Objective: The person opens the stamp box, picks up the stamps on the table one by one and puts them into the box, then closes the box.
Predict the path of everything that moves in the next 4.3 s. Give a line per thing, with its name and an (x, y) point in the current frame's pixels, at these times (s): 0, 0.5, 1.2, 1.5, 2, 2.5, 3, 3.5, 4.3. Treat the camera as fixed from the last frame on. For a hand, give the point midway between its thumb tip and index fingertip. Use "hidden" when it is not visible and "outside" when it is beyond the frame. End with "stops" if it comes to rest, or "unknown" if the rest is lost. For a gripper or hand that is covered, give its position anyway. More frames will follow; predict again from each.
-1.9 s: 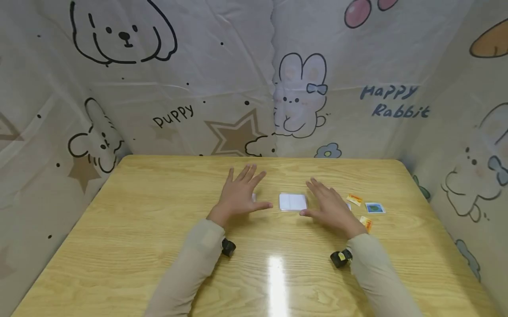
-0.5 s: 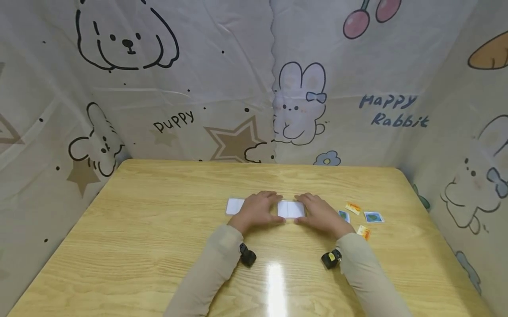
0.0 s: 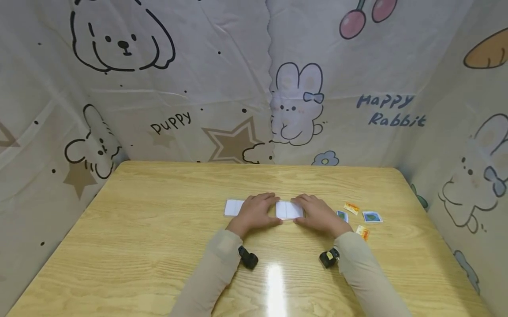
clear plastic box lid: (290, 210) (288, 210) (289, 210) (293, 221) (292, 239) (290, 255) stops
left hand: (280, 208) (279, 208) (278, 209) (278, 208) (279, 208) (279, 208) (279, 208) (274, 201) (230, 197)
right hand: (291, 208) (291, 208) (293, 209) (295, 218) (299, 239) (296, 254) (296, 256) (295, 239) (257, 211)

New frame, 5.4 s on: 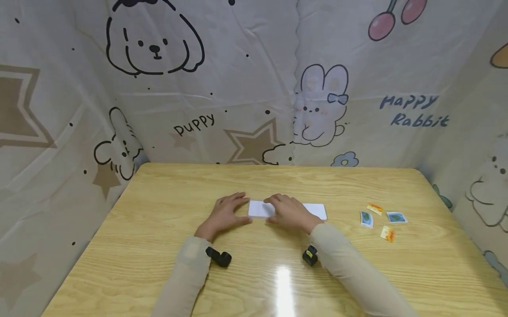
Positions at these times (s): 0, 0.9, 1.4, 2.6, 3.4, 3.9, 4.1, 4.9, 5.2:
clear plastic box lid: (261, 209) (262, 210) (262, 210) (261, 256) (260, 256) (269, 257) stops
left hand: (251, 207) (250, 207) (251, 207) (251, 207) (251, 207) (275, 192) (291, 196) (301, 206) (300, 207)
right hand: (264, 209) (266, 207) (267, 209) (267, 253) (270, 251) (314, 224) (332, 220) (370, 220) (379, 225)

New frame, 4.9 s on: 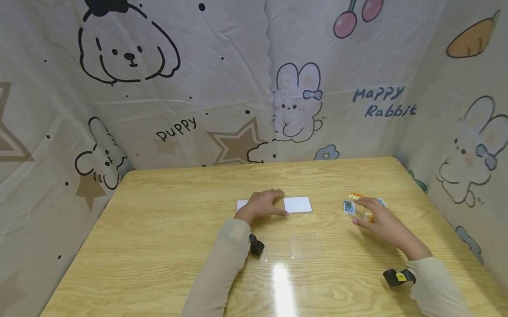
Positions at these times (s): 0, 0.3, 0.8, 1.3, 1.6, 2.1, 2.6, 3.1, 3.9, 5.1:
orange and yellow stamp: (369, 216) (369, 216) (370, 219) (369, 219) (366, 218) (348, 210) (325, 203) (306, 203) (291, 205) (291, 205)
right hand: (350, 209) (359, 213) (366, 217) (365, 218) (363, 216) (345, 208) (324, 202) (305, 201) (291, 203) (334, 190)

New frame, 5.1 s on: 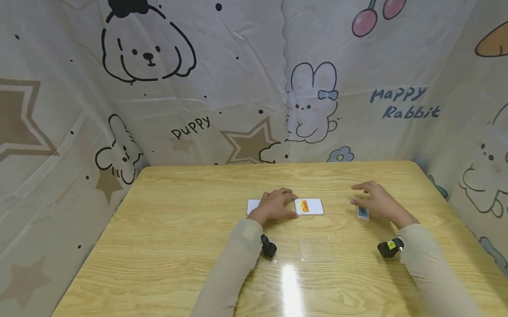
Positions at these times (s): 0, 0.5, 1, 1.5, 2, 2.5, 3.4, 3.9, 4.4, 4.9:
orange and yellow stamp: (371, 201) (371, 201) (371, 201) (370, 200) (370, 198) (345, 199) (321, 203) stops
right hand: (347, 193) (365, 197) (369, 199) (369, 200) (367, 198) (343, 200) (319, 204) (317, 203) stops

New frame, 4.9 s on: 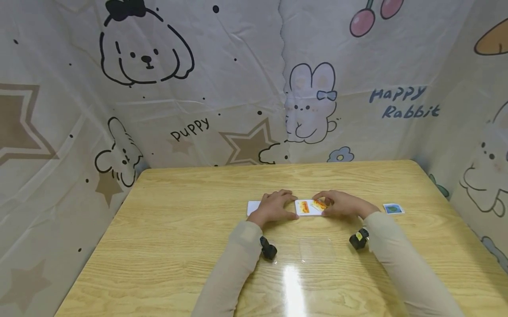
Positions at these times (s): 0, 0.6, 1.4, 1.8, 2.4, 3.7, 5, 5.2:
right hand: (314, 205) (317, 207) (318, 207) (313, 205) (313, 206) (356, 208) stops

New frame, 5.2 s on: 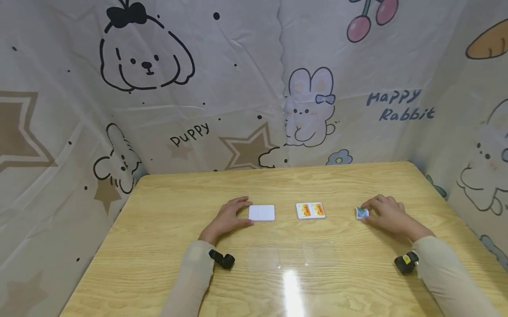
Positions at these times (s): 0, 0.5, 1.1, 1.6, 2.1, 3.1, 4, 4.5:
blue and green stamp: (362, 213) (331, 199) (287, 200) (263, 205) (258, 210) stops
right hand: (356, 211) (327, 199) (285, 199) (261, 204) (257, 209) (274, 196) (345, 196) (372, 201)

